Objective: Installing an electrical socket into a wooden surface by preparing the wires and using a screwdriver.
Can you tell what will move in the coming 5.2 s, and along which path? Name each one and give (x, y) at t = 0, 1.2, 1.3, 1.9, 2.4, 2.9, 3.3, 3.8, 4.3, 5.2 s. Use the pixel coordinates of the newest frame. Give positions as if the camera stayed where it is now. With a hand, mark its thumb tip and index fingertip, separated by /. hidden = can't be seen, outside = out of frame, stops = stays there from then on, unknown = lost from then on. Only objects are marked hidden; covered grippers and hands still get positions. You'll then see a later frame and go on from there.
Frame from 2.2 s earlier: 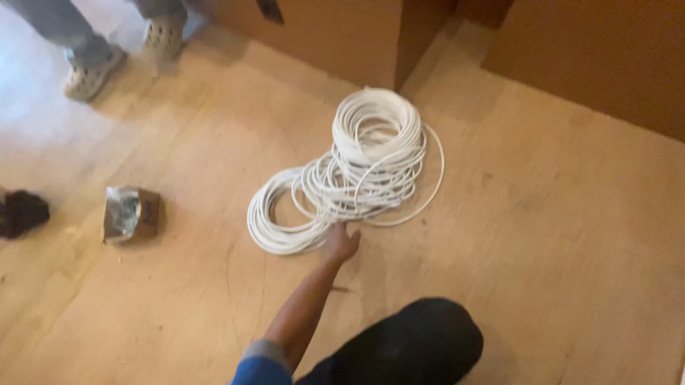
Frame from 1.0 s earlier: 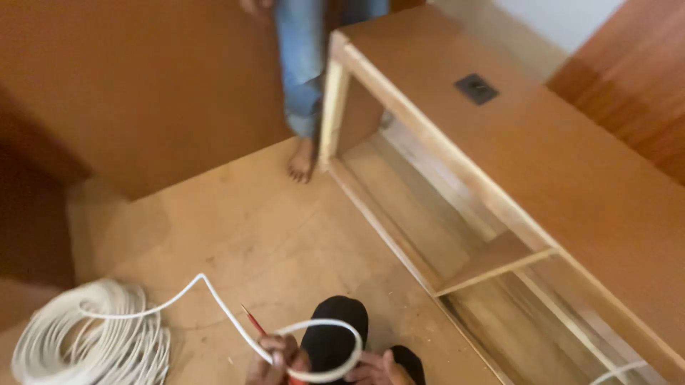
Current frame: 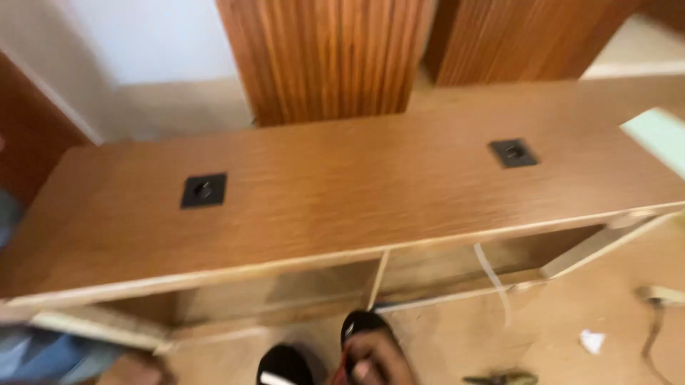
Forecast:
white electrical cable: (276, 379) (153, 200) (160, 195) (166, 208) (164, 208) (164, 207) (159, 195) (162, 197) (165, 197) (175, 197)
red tester screwdriver: (340, 371) (232, 132) (226, 127) (229, 128) (230, 128) (228, 127) (225, 119) (218, 120) stops
left hand: (358, 365)/(379, 355) (205, 115)/(200, 103) (220, 128)/(220, 122) (232, 154)/(239, 154) (233, 154)/(239, 153) (231, 148)/(238, 149) (224, 146)/(237, 134) (235, 139)/(228, 132) (231, 142)/(228, 134) (235, 148)/(234, 138)
right hand: (366, 347)/(366, 332) (227, 134)/(234, 127) (219, 132)/(225, 123) (206, 128)/(212, 117) (208, 127)/(215, 117) (208, 125)/(218, 120) (201, 119)/(219, 120) (205, 123)/(206, 111) (217, 121)/(204, 119) (216, 124)/(217, 131)

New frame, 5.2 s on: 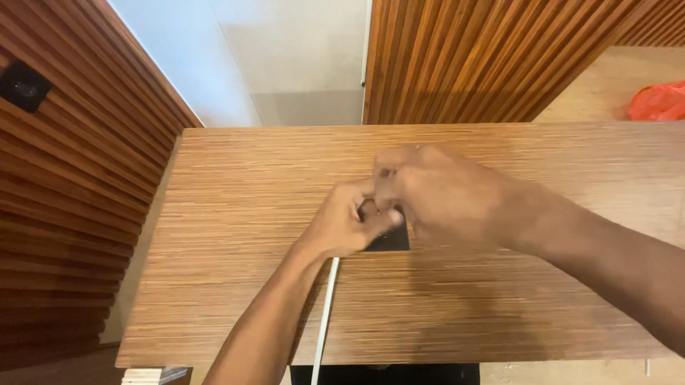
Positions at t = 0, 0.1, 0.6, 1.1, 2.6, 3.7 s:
black square socket faceplate: (387, 232) (387, 232) (387, 232) (387, 232) (387, 232) (558, 173)
left hand: (404, 225)/(396, 206) (403, 217)/(395, 203) (405, 224)/(405, 198) (402, 223)/(398, 206) (374, 258)/(370, 187) (336, 206)/(340, 166)
right hand: (402, 208)/(398, 216) (386, 221)/(378, 208) (400, 224)/(399, 218) (393, 220)/(385, 202) (421, 177)/(414, 151) (548, 204)/(579, 169)

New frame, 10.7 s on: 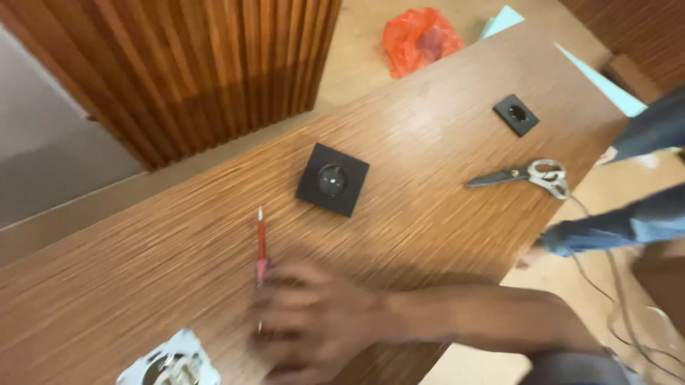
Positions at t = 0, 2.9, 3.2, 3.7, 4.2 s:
red tester screwdriver: (261, 262) (343, 359) stops
large scissors with pale handles: (522, 174) outside outside outside outside
left hand: (346, 383)/(350, 383) outside outside outside outside
right hand: (278, 365)/(269, 339) outside outside outside outside

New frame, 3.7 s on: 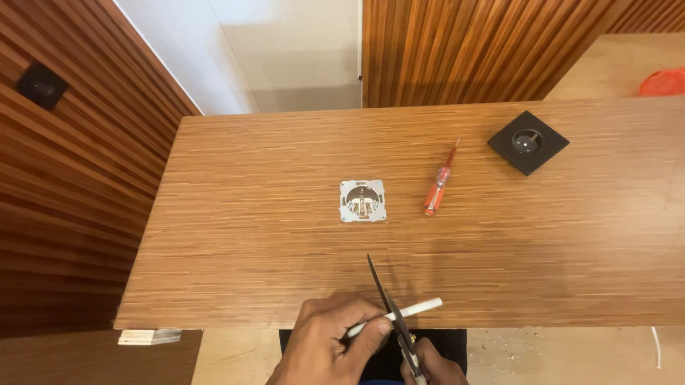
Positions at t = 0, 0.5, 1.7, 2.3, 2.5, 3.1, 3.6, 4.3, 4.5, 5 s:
white electrical cable: (407, 311) (418, 327) (425, 322) (429, 329) (430, 330) (426, 328) (429, 333) (434, 359) (416, 328) (425, 341)
large scissors with pale handles: (401, 329) (409, 339) (417, 342) (422, 348) (423, 351) (427, 345) (426, 352) (433, 372) (428, 351) (452, 352)
left hand: (387, 321)/(385, 323) (402, 337)/(398, 338) (403, 338)/(399, 322) (404, 343)/(403, 329) (403, 344)/(402, 331) (402, 342)/(398, 329) (401, 349)/(403, 337) (397, 364)/(396, 374) (400, 347)/(395, 341) (398, 368)/(391, 368)
right hand: (407, 363)/(407, 362) (413, 372)/(418, 377) (411, 370)/(415, 372) (425, 379)/outside (428, 375)/outside (432, 364)/(424, 375) (432, 374)/(434, 382) (440, 382)/(440, 374) (437, 381)/outside (455, 378)/outside

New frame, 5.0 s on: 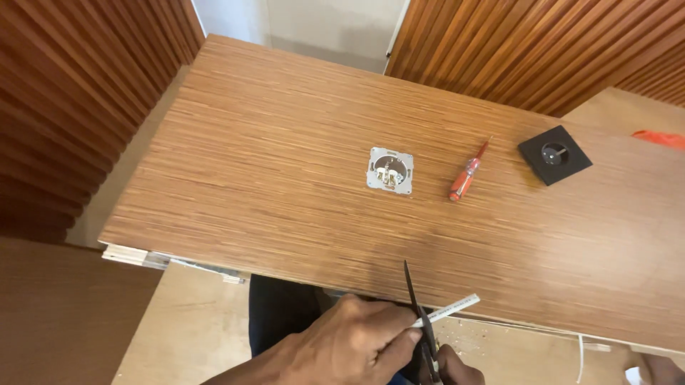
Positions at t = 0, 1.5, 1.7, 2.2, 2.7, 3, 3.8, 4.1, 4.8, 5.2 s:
white electrical cable: (444, 312) (405, 275) (402, 278) (453, 280) (448, 311) (438, 334) (407, 302) (448, 309) (424, 315) (421, 319)
large scissors with pale handles: (430, 338) (558, 275) (547, 253) (555, 249) stops
left hand: (413, 334)/(405, 333) (393, 291)/(391, 287) (395, 297)/(390, 279) (424, 293)/(426, 281) (443, 319)/(436, 311) (445, 340)/(433, 329) (416, 313)/(409, 297) (422, 303)/(426, 309) (423, 312)/(409, 306) (428, 322)/(426, 303)
right hand: (428, 361)/(436, 377) (616, 343)/(625, 324) (567, 305)/(581, 280) (500, 294)/(519, 266) (445, 302)/(461, 296) (442, 319)/(451, 312) (420, 315)/(427, 298) (464, 309)/(471, 301) (434, 308)/(433, 299) (428, 308)/(417, 312)

